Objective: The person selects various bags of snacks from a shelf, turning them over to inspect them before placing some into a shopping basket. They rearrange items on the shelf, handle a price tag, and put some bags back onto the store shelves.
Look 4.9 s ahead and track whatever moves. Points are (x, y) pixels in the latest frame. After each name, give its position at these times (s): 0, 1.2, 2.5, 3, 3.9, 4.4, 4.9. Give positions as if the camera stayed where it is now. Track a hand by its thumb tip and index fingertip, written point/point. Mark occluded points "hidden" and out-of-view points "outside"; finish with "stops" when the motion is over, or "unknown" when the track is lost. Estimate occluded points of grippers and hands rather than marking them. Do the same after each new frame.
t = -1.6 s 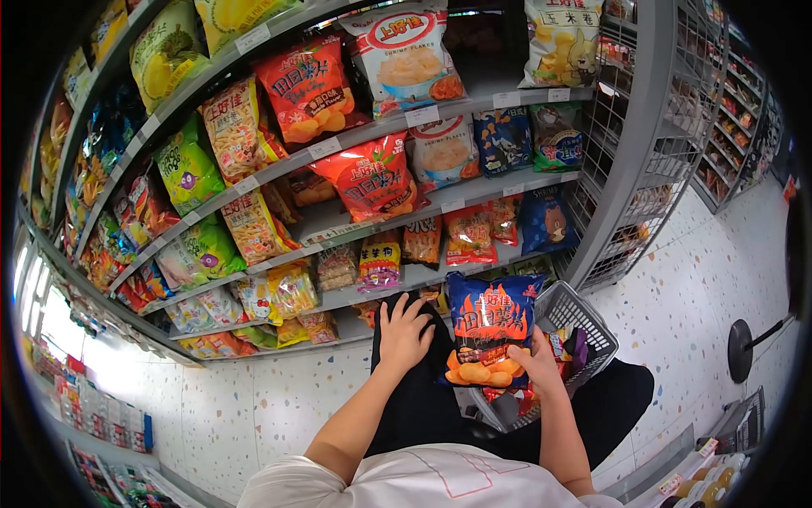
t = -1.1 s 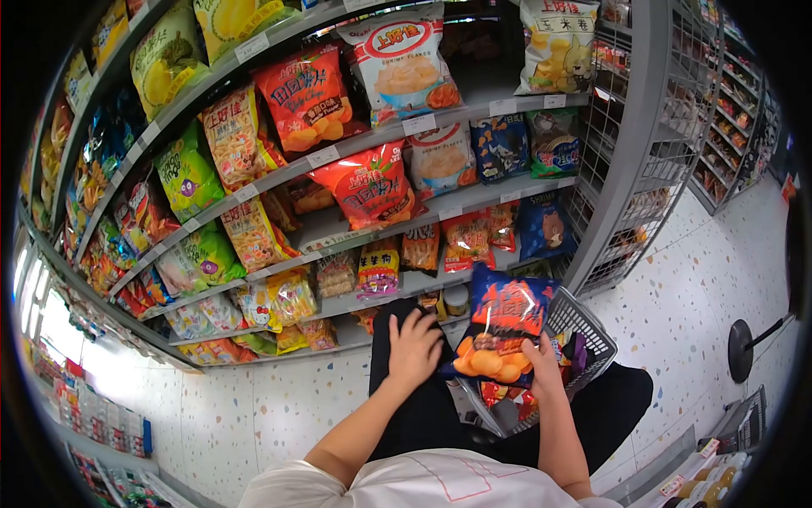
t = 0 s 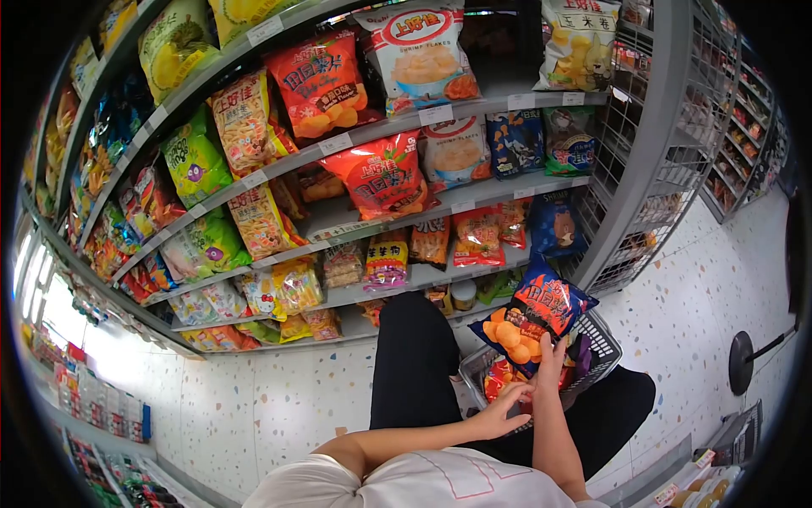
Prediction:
left hand: (528, 418)/(535, 391) (526, 424)/(536, 395) (528, 425)/(544, 395) (520, 425)/(536, 396) (514, 420)/(530, 390) (553, 193)/(541, 116) (580, 66)/(533, 20)
right hand: (546, 334)/(559, 328) (544, 339)/(553, 329) (553, 338)/(561, 334) (549, 337)/(553, 337) (539, 331)/(524, 328) (561, 330)/(547, 319) (556, 338)/(553, 332)

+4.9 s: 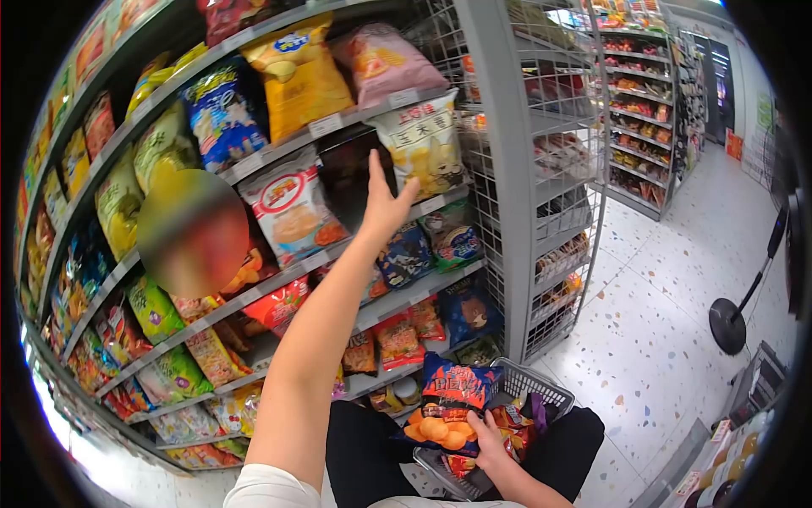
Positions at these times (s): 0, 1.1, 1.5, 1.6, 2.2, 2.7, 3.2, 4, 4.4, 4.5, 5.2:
blue and orange potato chip bag: (450, 404) (467, 375) (425, 402) (417, 415) (419, 428) stops
left hand: (416, 181)/(373, 151) (398, 161)/(395, 159) (389, 387)/(389, 371) (383, 399)/(388, 391) (368, 402)/(375, 398) (339, 410)/(328, 402) stops
right hand: (470, 413)/(477, 407) (479, 396)/(492, 374) (453, 416)/(460, 383) (444, 427)/(450, 396) (440, 433)/(444, 416) (443, 434)/(448, 418) (438, 434)/(444, 417) stops

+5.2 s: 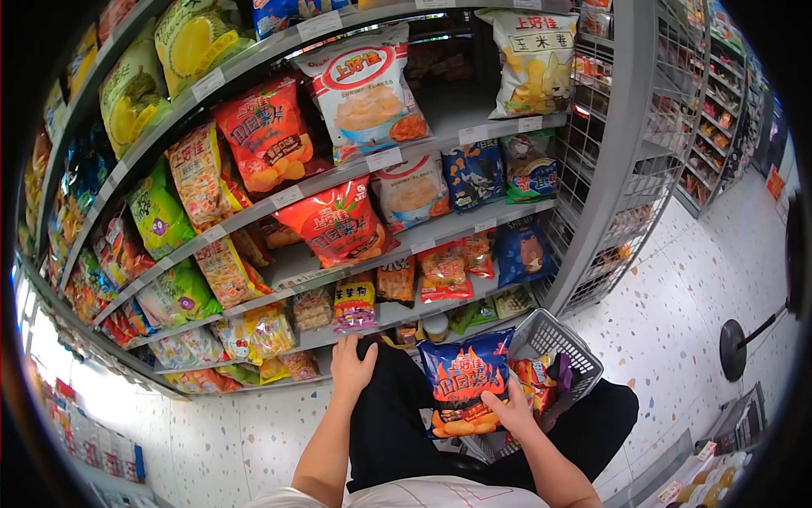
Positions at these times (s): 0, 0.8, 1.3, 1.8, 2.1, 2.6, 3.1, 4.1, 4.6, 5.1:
blue and orange potato chip bag: (467, 384) (418, 369) (270, 323) (254, 276) (262, 263) (266, 252) (267, 250) (273, 245) (279, 255) (279, 255)
left hand: (374, 346)/(361, 337) (350, 346)/(350, 340) (239, 354)/(247, 327) (247, 306)/(244, 281) (259, 290)/(243, 263) (255, 272)/(251, 250) (254, 260)/(256, 250) (272, 267)/(265, 257) (389, 381)/(376, 353) (474, 205)/(458, 188)
right hand: (483, 393)/(492, 374) (443, 376)/(448, 351) (280, 302)/(292, 295) (279, 276)/(302, 255) (297, 303)/(304, 272) (282, 292)/(287, 254) (284, 285)/(280, 252) (294, 300)/(288, 275) (456, 370)/(464, 373) (509, 347)/(506, 312)

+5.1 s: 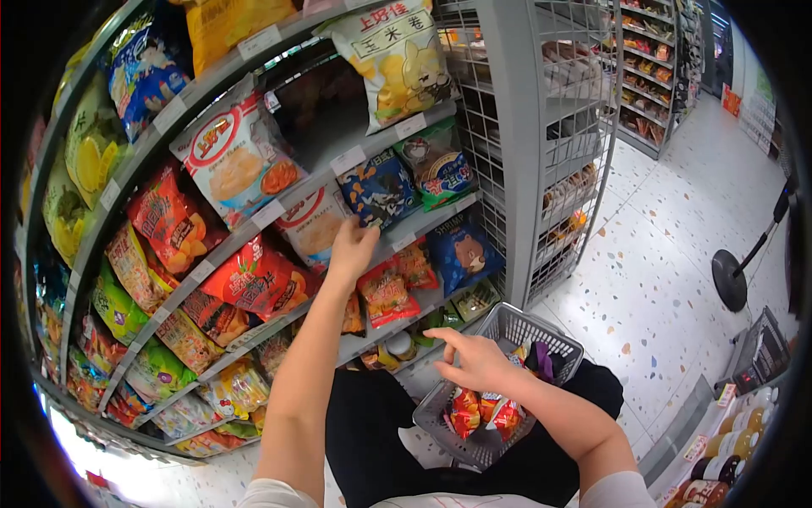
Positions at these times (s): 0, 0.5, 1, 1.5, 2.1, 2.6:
small white price tag: (402, 241) (402, 241) (402, 241) (402, 241) (406, 234) (411, 227)
left hand: (376, 229)/(361, 214) (370, 213)/(358, 215) (386, 262)/(382, 243) (394, 275)/(388, 247) (392, 271)/(387, 248) (333, 189)/(327, 163)
right hand: (441, 369)/(429, 334) (473, 355)/(466, 341) (466, 333)/(460, 324) (420, 244)/(410, 233) (415, 243)/(408, 238) (420, 224)/(420, 220)

